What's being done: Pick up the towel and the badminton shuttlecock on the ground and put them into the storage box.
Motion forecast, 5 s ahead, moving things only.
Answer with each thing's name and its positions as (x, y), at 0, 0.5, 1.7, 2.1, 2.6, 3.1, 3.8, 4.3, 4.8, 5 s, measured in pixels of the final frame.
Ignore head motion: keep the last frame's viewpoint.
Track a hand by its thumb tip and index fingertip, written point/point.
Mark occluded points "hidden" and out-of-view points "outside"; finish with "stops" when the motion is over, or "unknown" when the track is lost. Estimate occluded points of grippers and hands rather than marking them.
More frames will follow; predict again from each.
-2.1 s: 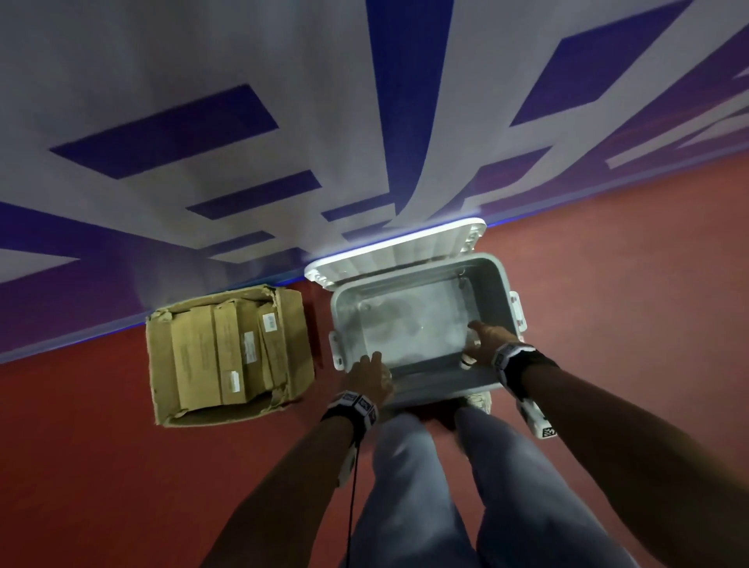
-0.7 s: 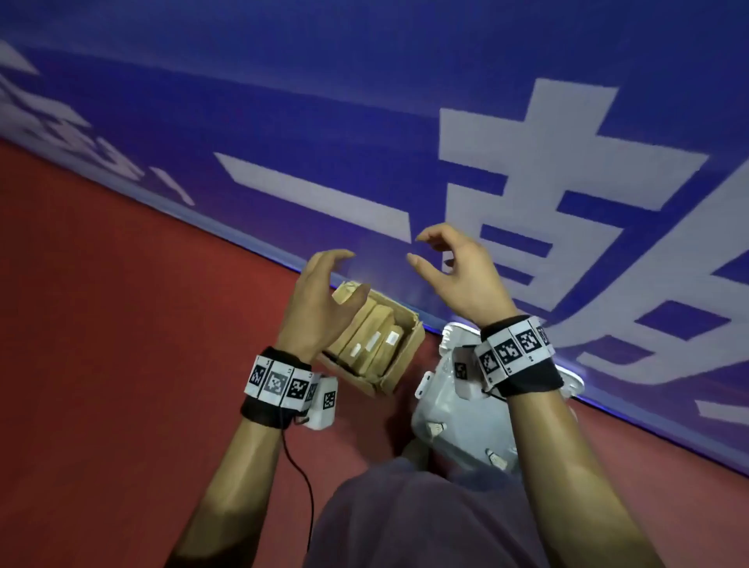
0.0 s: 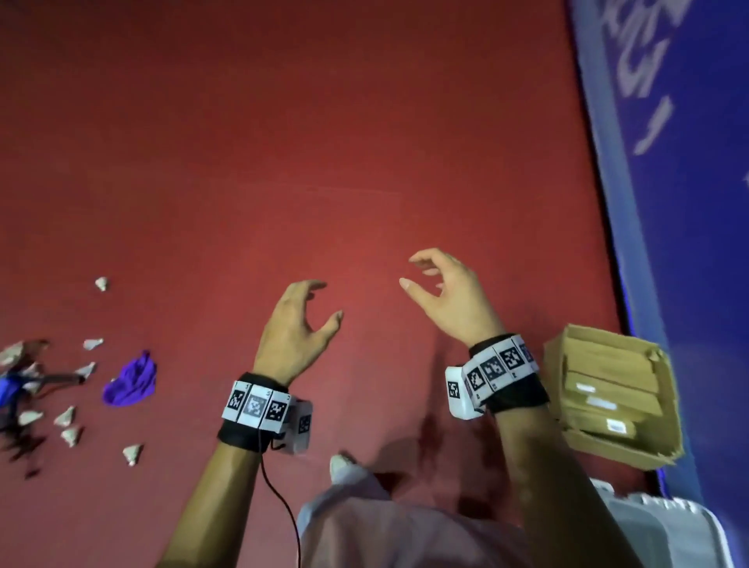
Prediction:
purple towel: (131, 382) (131, 382) (131, 382) (131, 382) (131, 382) (130, 386) (64, 320) outside outside outside
white feather shuttlecock: hidden hidden (106, 387) (106, 387) (106, 387) (110, 388) outside outside outside outside
left hand: (341, 313)/(327, 285) (84, 383)/(61, 370) outside outside (79, 398)/(79, 398) (113, 387)/(109, 394) outside outside outside outside
right hand: (404, 282)/(409, 265) (102, 313)/(101, 296) outside (13, 327)/(19, 323) (114, 360)/(112, 358) (137, 370)/(138, 368) (53, 325)/(57, 323) outside outside outside

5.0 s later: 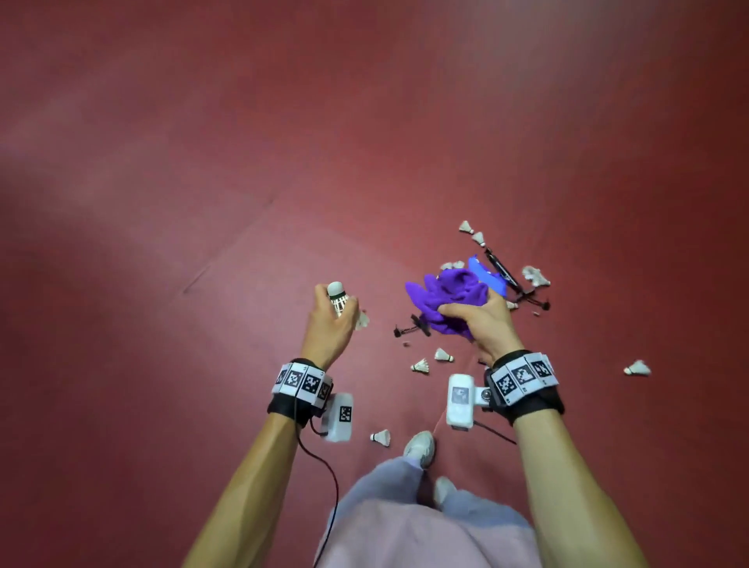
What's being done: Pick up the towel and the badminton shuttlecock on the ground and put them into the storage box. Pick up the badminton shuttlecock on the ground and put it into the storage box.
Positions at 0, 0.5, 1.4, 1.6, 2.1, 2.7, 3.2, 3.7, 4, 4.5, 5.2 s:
purple towel: (448, 297) (136, 529) outside hidden hidden hidden outside outside outside outside hidden
white feather shuttlecock: (341, 302) outside hidden hidden hidden hidden hidden outside outside outside hidden
left hand: (353, 298)/(342, 297) outside unknown
right hand: (438, 315)/(451, 291) (149, 562)/(128, 550) unknown

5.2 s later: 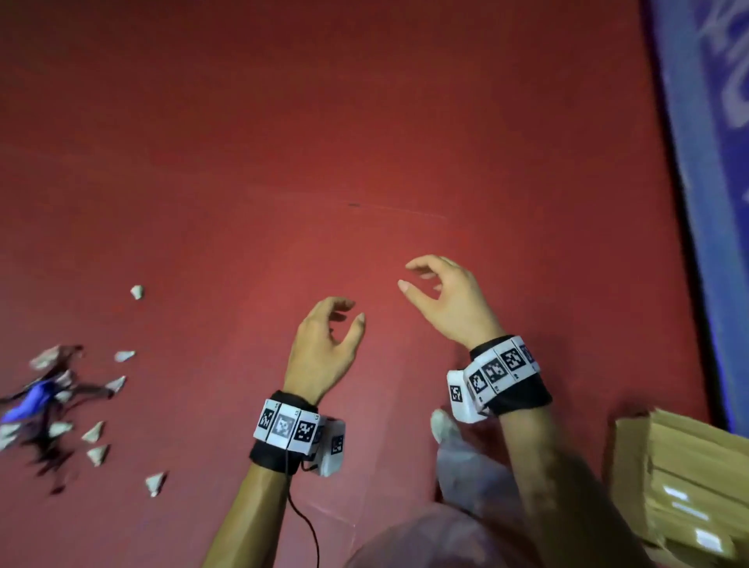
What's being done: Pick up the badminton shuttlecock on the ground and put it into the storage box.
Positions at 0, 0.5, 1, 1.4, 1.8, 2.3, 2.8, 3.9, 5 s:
white shuttlecock: (154, 483) (154, 483) (154, 483) (154, 483) (154, 483) (154, 483) (154, 483) (94, 504) outside
white feather shuttlecock: (97, 454) (97, 454) (97, 454) (97, 454) (97, 454) (97, 454) (97, 454) (36, 469) outside
left hand: (361, 315)/(356, 305) (139, 294)/(132, 296) outside outside outside outside (52, 497)/(52, 510) (86, 494)/(86, 502) outside
right hand: (403, 284)/(407, 272) (152, 239)/(152, 227) outside outside outside outside (9, 446)/(7, 458) (40, 460)/(33, 467) outside

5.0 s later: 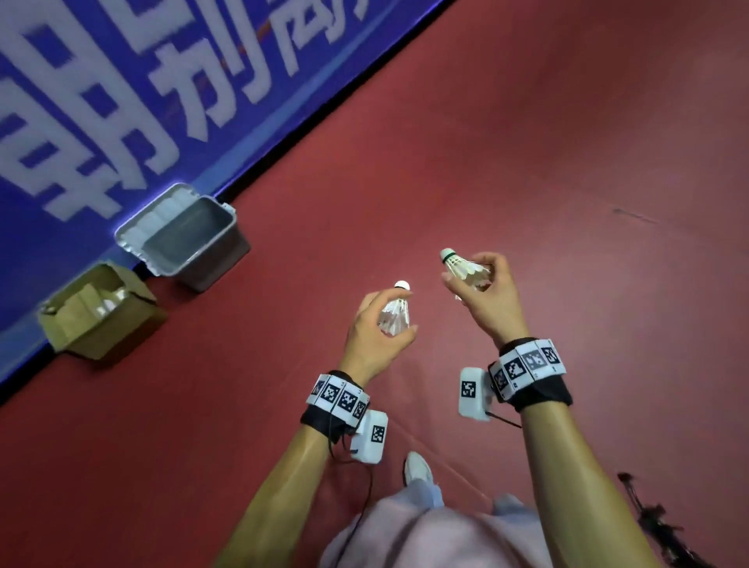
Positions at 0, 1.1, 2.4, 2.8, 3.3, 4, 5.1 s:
white shuttlecock: (396, 310) (88, 197) (3, 168) (37, 181) (105, 187) (6, 117) hidden
white feather shuttlecock: (465, 268) (125, 122) (61, 148) (30, 134) (30, 134) (30, 134) hidden
left hand: (416, 327)/(411, 295) (111, 197)/(91, 196) (15, 163)/(7, 173) (40, 177)/(33, 181) (101, 174)/(98, 188) outside outside
right hand: (443, 275)/(469, 261) (128, 140)/(142, 127) (82, 170)/(97, 172) (95, 169)/(113, 170) (105, 129)/(117, 127) outside outside

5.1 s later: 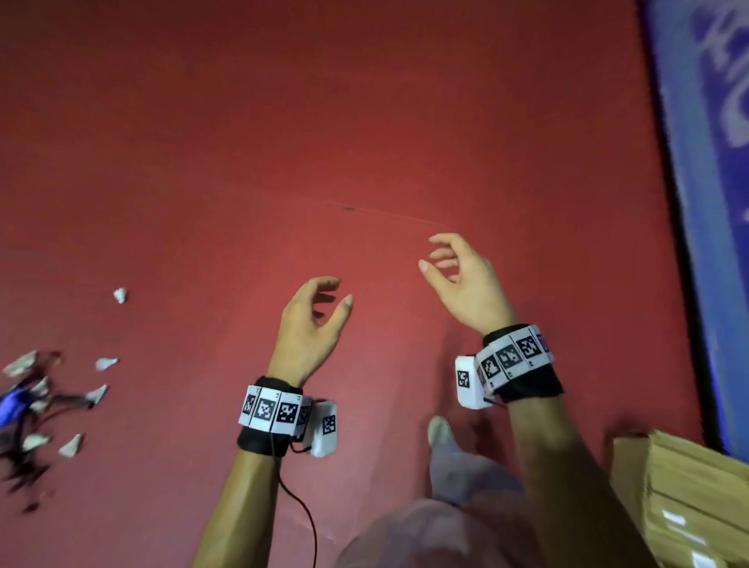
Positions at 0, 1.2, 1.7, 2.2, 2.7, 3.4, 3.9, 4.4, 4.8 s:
pale lilac plastic shuttlecock: (107, 363) (107, 363) (107, 363) (107, 363) (107, 363) (107, 363) (107, 363) (98, 371) (78, 354)
frayed white feather shuttlecock: (121, 295) (121, 295) (121, 295) (121, 295) (121, 295) (121, 295) (121, 295) (116, 302) (88, 293)
left hand: (349, 297)/(342, 283) outside outside outside outside outside (73, 338)/(72, 347) (106, 359)/(105, 366) (82, 349)/(81, 354)
right hand: (422, 264)/(428, 244) outside outside outside outside (32, 247)/(34, 246) (92, 285)/(95, 288) (116, 301)/(117, 301) (80, 297)/(82, 291)

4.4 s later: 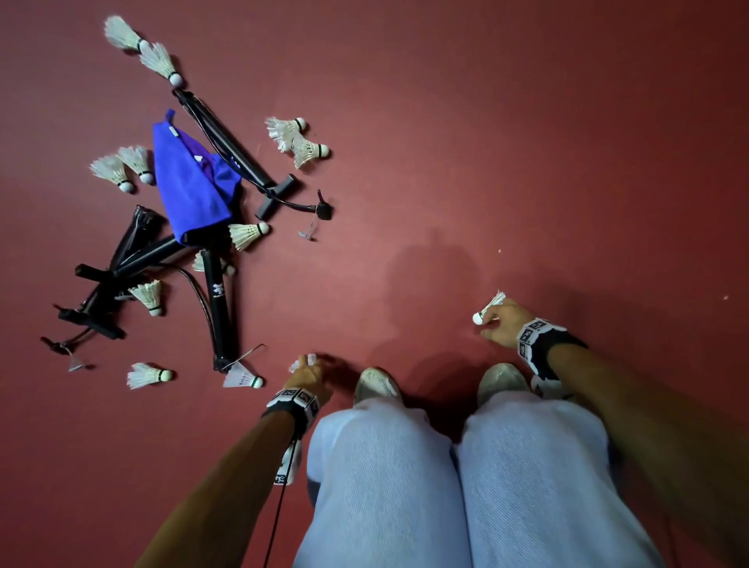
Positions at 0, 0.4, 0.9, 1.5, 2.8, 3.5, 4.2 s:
pale lilac plastic shuttlecock: (303, 363) (308, 369) (49, 497) hidden hidden hidden hidden
frayed white feather shuttlecock: (489, 308) (501, 310) outside hidden hidden hidden hidden
left hand: (323, 386)/(318, 366) (313, 399)/(308, 382) outside unknown
right hand: (487, 336)/(489, 327) (475, 323)/(504, 305) unknown

